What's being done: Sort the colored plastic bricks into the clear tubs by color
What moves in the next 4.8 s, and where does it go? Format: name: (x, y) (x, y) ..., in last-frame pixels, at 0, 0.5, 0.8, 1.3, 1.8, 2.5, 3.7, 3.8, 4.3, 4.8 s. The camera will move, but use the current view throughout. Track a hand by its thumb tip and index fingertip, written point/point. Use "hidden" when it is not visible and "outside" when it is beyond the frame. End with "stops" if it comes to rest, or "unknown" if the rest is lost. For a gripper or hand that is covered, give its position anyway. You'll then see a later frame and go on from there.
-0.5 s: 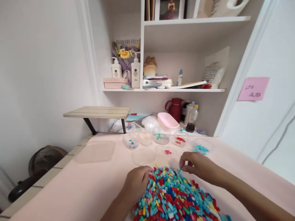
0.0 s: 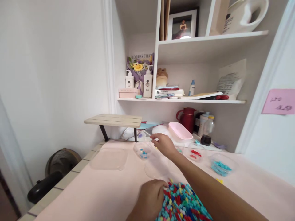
small red brick: (220, 207) (220, 207) (220, 207) (220, 207) (216, 202) stops
left hand: (161, 188)/(171, 188) (164, 185)/(171, 187) stops
right hand: (154, 141)/(151, 139) (210, 166)/(204, 166) (229, 170)/(221, 170) (234, 208)/(218, 199) (224, 205)/(216, 200) (224, 208)/(221, 204) (223, 209)/(221, 204) (223, 210)/(221, 204) (227, 204)/(221, 202) (223, 209)/(220, 206)

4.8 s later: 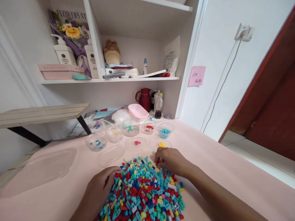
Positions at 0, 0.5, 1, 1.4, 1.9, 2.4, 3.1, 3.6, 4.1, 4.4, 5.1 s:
small red brick: (157, 163) (157, 158) (151, 131) hidden hidden hidden hidden hidden hidden hidden hidden
right hand: (161, 167)/(159, 166) (162, 163)/(158, 163) (154, 135)/(150, 131) (151, 117)/(147, 116) (162, 139)/(159, 141) (174, 164)/(166, 161) (171, 173)/(162, 167) (168, 161)/(164, 164) (170, 169)/(166, 168) (169, 170)/(164, 167) (166, 172)/(162, 171)

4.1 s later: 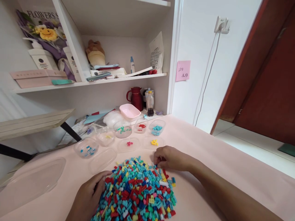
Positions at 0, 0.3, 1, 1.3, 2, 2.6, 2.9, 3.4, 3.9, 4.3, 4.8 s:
light blue brick: (155, 166) (155, 166) (153, 168) (154, 157) hidden hidden hidden hidden hidden hidden hidden
right hand: (161, 167)/(158, 166) (161, 167)/(156, 166) (157, 170)/(154, 170) (158, 155)/(155, 158) (162, 122)/(159, 122) (159, 162)/(153, 161) (153, 159)/(149, 157) (157, 162)/(151, 162) (147, 171)/(143, 164) (150, 161)/(145, 160) (152, 164)/(147, 161)

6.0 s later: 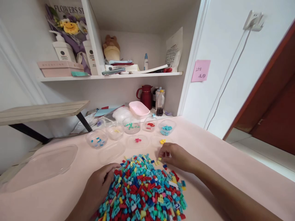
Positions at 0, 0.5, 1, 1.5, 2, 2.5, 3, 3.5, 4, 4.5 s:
pale yellow brick: (159, 159) (157, 162) (157, 162) (156, 161) (156, 155) (155, 158) (154, 156) (138, 143) hidden hidden
left hand: (115, 169)/(120, 167) (115, 169)/(120, 167) (114, 169)/(120, 168) (115, 169)/(120, 166) (115, 169)/(120, 167) (115, 169)/(121, 168) (114, 169)/(121, 167) (111, 172)/(121, 170) (110, 173)/(120, 169) (113, 169)/(120, 167)
right hand: (163, 160)/(160, 159) (163, 164)/(158, 162) (162, 165)/(158, 164) (160, 162)/(158, 162) (161, 157)/(156, 156) (157, 161)/(150, 158) (156, 158)/(152, 159) (140, 146)/(138, 147) (118, 126)/(114, 124) (164, 150)/(162, 151)

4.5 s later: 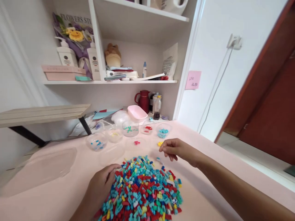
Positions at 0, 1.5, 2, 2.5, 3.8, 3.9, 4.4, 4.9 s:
right hand: (163, 151)/(161, 152) (164, 162)/(170, 168) unknown

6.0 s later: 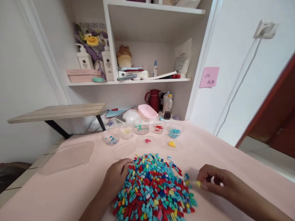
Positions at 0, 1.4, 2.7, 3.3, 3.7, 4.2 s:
light blue brick: (169, 158) (169, 158) (176, 118) hidden hidden hidden
right hand: (199, 184)/(201, 186) (175, 150)/(169, 151) (178, 123)/(174, 121) (174, 157)/(170, 159) (173, 159)/(170, 162) (175, 160)/(168, 160)

